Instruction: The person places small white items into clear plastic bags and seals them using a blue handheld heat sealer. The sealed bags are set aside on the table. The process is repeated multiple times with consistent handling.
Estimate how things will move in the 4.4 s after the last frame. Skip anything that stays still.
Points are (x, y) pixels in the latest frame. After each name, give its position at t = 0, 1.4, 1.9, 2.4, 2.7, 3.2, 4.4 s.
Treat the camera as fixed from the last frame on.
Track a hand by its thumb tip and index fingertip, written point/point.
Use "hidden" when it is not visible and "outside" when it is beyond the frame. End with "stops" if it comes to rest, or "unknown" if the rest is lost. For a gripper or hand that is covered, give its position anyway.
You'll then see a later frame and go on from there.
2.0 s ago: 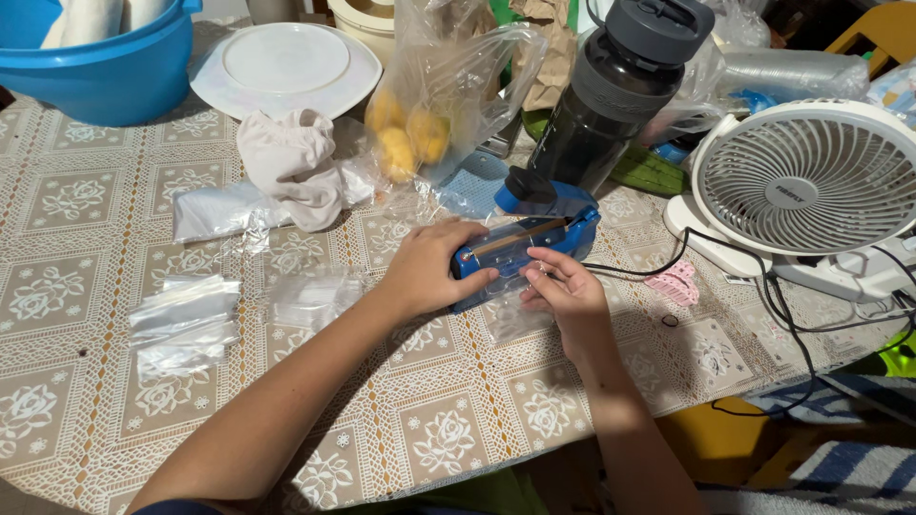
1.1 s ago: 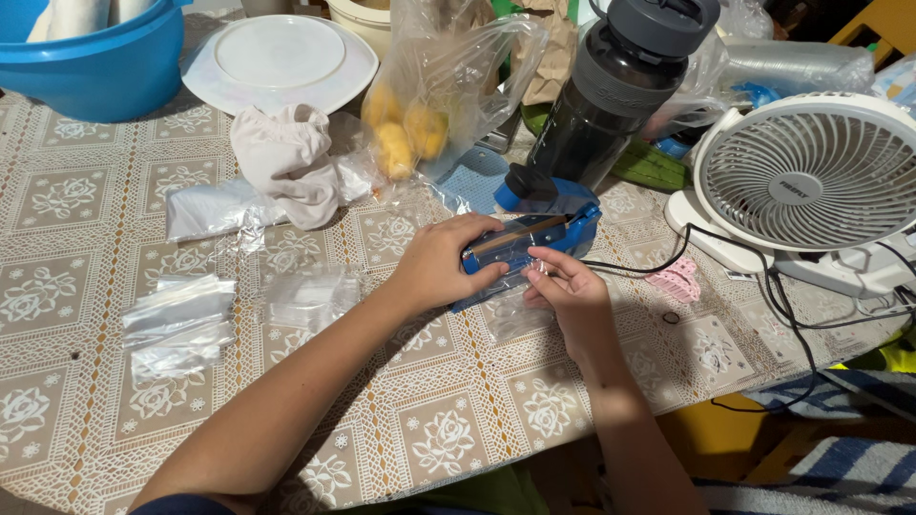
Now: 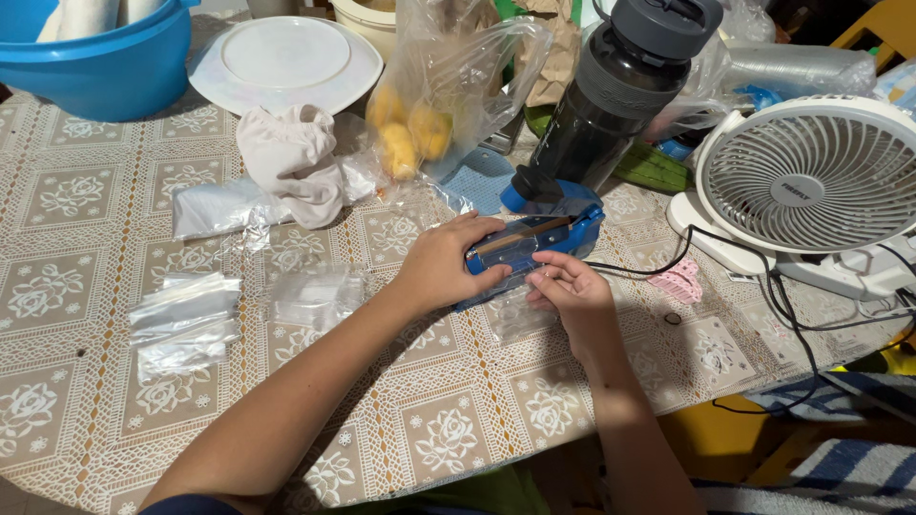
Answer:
blue heat sealer with black-knobbed lever: (537, 233) (532, 235) (523, 251) (520, 254) (520, 255) (517, 253) (537, 233)
left hand: (504, 274)/(499, 226) (499, 279)/(497, 231) (503, 284)/(497, 240) (501, 283)/(491, 243) (501, 284)/(493, 242) (501, 281)/(492, 239) (501, 280)/(501, 225)
right hand: (535, 279)/(534, 258) (531, 192)/(524, 169) (500, 238)/(495, 207) (492, 243)/(488, 216) (487, 244)/(485, 218) (484, 246)/(484, 220) (540, 271)/(545, 275)

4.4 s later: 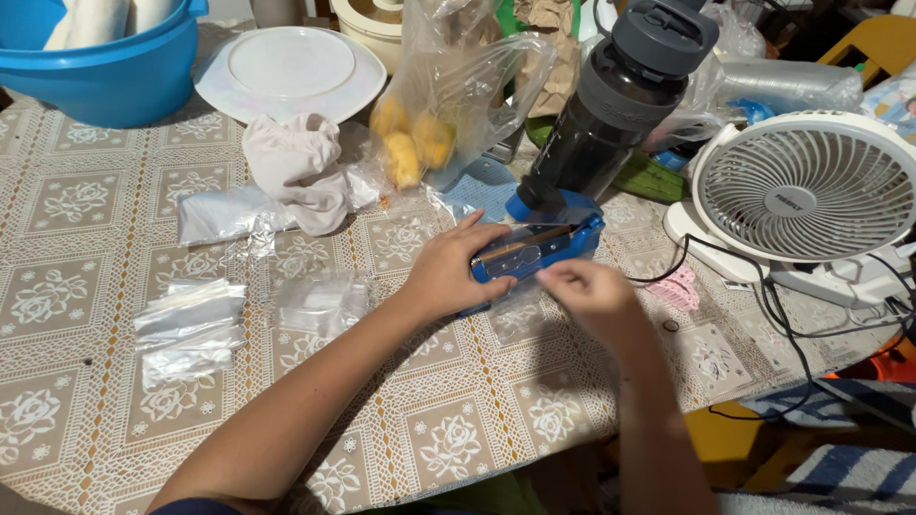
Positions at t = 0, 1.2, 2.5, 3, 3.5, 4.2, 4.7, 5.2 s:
blue heat sealer with black-knobbed lever: (540, 239) (540, 239) (540, 239) (540, 239) (540, 239) (531, 247) (522, 259) (521, 261)
left hand: (506, 287)/(505, 233) (511, 269)/(499, 231) (505, 276)/(499, 243) stops
right hand: (544, 278)/(548, 282) (552, 287)/(546, 293) (540, 290)/(535, 301) (540, 288)/(536, 302) (540, 289)/(536, 293) (530, 233)/(521, 200) (516, 250)/(505, 224) (516, 252)/(504, 231)

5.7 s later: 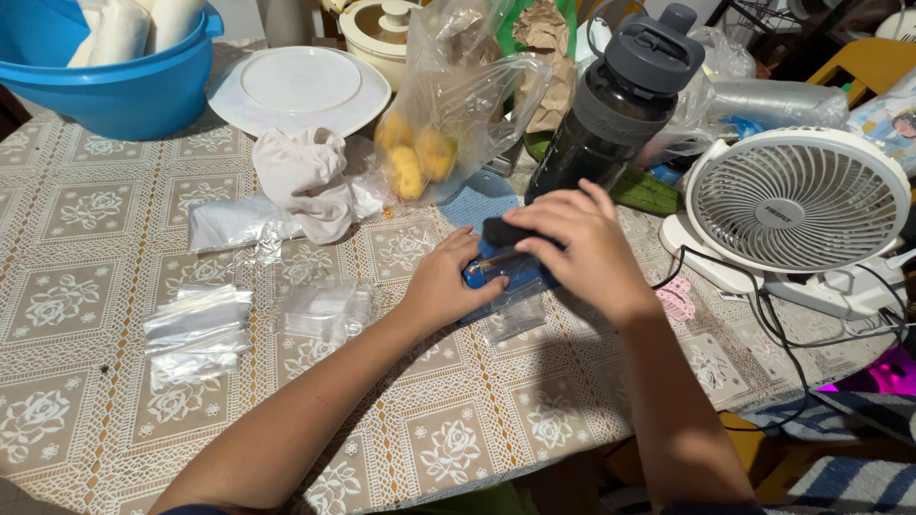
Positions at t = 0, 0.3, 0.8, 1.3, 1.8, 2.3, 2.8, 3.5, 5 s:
long clear plastic bag: (512, 302) (511, 292) (512, 286) (487, 298) (403, 324) (370, 341) (357, 322) (347, 332) (294, 314)
left hand: (503, 284)/(495, 249) (501, 283)/(494, 250) (496, 256)/(499, 243) (456, 247)/(463, 226) (310, 296)/(320, 330) (293, 285)/(304, 277) (306, 288)/(316, 266) (331, 306)/(328, 270) (288, 282)/(286, 262)
right hand: (523, 246)/(511, 221) (573, 221)/(590, 177) (531, 291)/(543, 272) (510, 311)/(507, 278) (426, 318)/(416, 276) (403, 341)/(400, 308) (383, 256)/(374, 254) (403, 207)/(361, 214) (338, 258)/(309, 207)

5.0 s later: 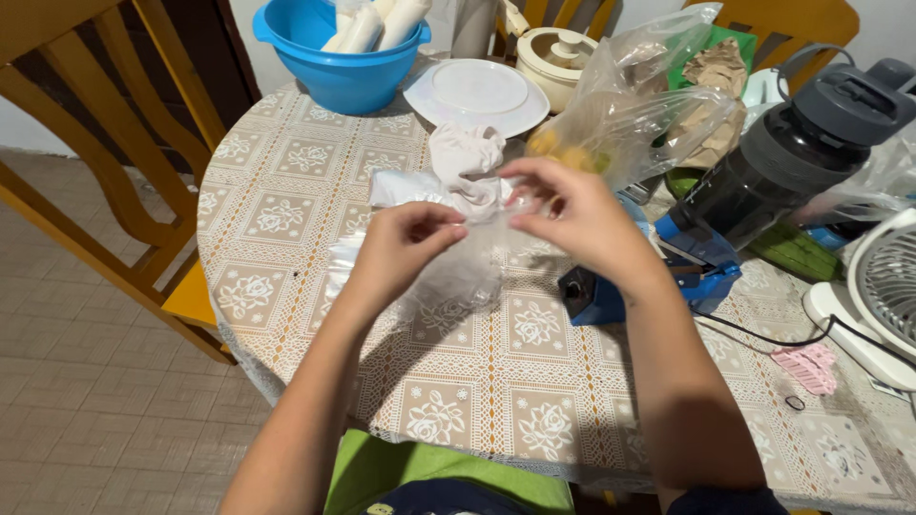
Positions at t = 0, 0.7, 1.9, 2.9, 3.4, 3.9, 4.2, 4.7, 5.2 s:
long clear plastic bag: (461, 260) (448, 260) (443, 257) (434, 262) (447, 257) (451, 265) (456, 269) stops
crumpled white cloth: (468, 167) (468, 167) (468, 167) (465, 161) (471, 174) (450, 204) stops
left hand: (461, 235)/(460, 220) (443, 222)/(441, 223) (431, 222)/(443, 212) (441, 222)/(443, 225) (442, 223)/(445, 223) (455, 237)/(458, 228) (458, 233)/(456, 241) (455, 232)/(456, 241) (460, 239)/(461, 243)
right hand: (513, 221)/(503, 174) (508, 242)/(503, 235) (502, 221)/(508, 221) (478, 164)/(491, 165) (505, 149)/(496, 154) (459, 197)/(466, 184) (463, 196)/(469, 174) (460, 196)/(465, 177) (467, 192)/(474, 169)

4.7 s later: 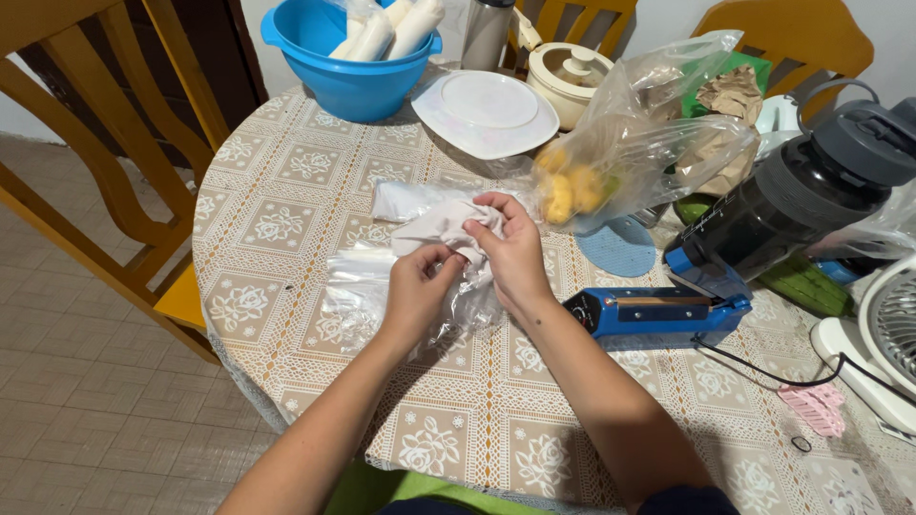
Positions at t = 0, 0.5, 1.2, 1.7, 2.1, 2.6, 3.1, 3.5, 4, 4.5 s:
long clear plastic bag: (461, 296) (463, 302) (445, 280) (406, 270) (423, 279) (447, 283) (467, 276) (484, 281) (485, 256) (484, 248)
crumpled white cloth: (454, 230) (458, 234) (465, 254) (468, 235) (462, 150) (459, 193) stops
left hand: (462, 259)/(463, 268) (467, 268)/(467, 271) (444, 227)/(442, 224) (394, 212)/(400, 217) (431, 229)/(435, 223) (446, 244)/(442, 223) (460, 232)/(457, 229) (500, 245)/(499, 232) (507, 192)/(498, 194) (484, 229)/(482, 222)
right hand: (469, 224)/(475, 204) (477, 220)/(484, 197) (451, 244)/(448, 225) (484, 205)/(480, 185) (477, 170)/(463, 131) (470, 246)/(461, 236) (521, 252)/(516, 242) (522, 259)/(514, 247) (502, 250)/(512, 223) (550, 207)/(539, 194)

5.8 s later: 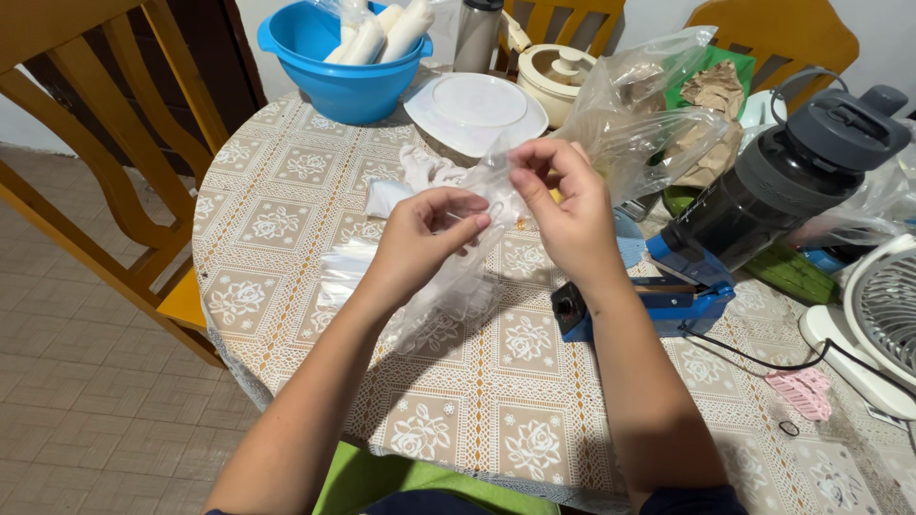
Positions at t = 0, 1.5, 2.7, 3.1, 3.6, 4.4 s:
long clear plastic bag: (474, 236) (469, 221) (483, 217) (477, 227) (477, 208) (477, 217)
left hand: (485, 223)/(484, 206) (453, 217)/(463, 208) (469, 238)/(467, 230) (478, 250)/(485, 228) (456, 213)/(447, 181) (461, 227)/(456, 219)
right hand: (512, 171)/(514, 154) (506, 199)/(508, 170) (511, 207)/(511, 204) (506, 196)/(507, 169) (504, 206)/(507, 200) (506, 193)/(507, 188)

